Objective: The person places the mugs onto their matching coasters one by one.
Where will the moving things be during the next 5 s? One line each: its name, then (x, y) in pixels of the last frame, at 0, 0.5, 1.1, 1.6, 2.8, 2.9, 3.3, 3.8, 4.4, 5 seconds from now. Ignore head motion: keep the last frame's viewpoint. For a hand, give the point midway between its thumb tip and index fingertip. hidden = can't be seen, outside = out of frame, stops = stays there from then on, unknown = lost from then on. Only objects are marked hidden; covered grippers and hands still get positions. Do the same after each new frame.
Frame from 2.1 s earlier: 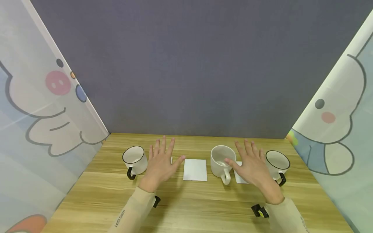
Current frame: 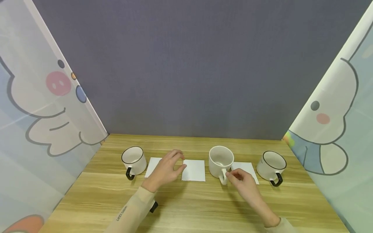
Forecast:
left hand: (184, 166) (185, 170) (186, 172) (185, 176) (184, 178) stops

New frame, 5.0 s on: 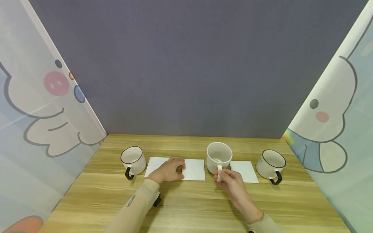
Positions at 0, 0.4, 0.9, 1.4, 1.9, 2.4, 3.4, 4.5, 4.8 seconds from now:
large all-white mug: (219, 159) (219, 157) (216, 156) (213, 156) (209, 155) (205, 154) (198, 156) (194, 157) (194, 157)
right hand: (217, 176) (217, 174) (213, 173) (209, 173) (206, 171) (201, 170) (193, 169) (189, 173) (189, 174)

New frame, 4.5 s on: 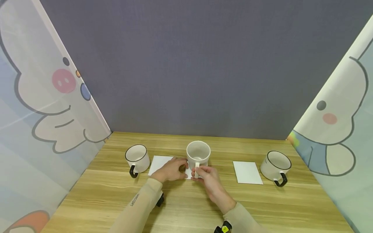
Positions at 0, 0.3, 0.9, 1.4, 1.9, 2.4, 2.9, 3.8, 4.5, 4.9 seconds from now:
right hand: (193, 173) (193, 173) (200, 174) (215, 172) (235, 169) (255, 169) (271, 171) (286, 177) (282, 180) (283, 181)

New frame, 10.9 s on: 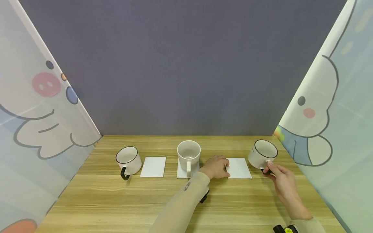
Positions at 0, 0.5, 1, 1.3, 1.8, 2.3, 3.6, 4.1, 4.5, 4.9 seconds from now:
white mug with black rim and handle: (263, 155) (254, 155) (249, 156) (246, 156) (242, 158) (240, 158) hidden (241, 159) stops
left hand: (231, 176) (231, 176) (231, 176) (231, 176) (231, 176) (231, 175) (230, 172) (229, 172) (225, 174) (218, 171)
right hand: (269, 169) (261, 168) (255, 169) (252, 168) (248, 169) (244, 169) unknown

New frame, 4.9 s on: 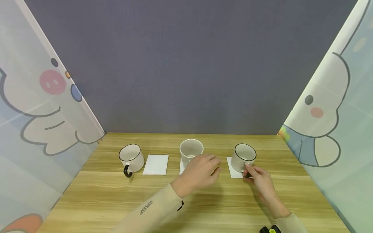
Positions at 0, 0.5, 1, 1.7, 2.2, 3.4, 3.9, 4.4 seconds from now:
left hand: (220, 171) (204, 167) (183, 162) (154, 161) (134, 161) (123, 170) stops
right hand: (247, 172) (247, 172) (247, 172) (247, 172) (247, 172) (248, 172) (249, 171) (255, 169)

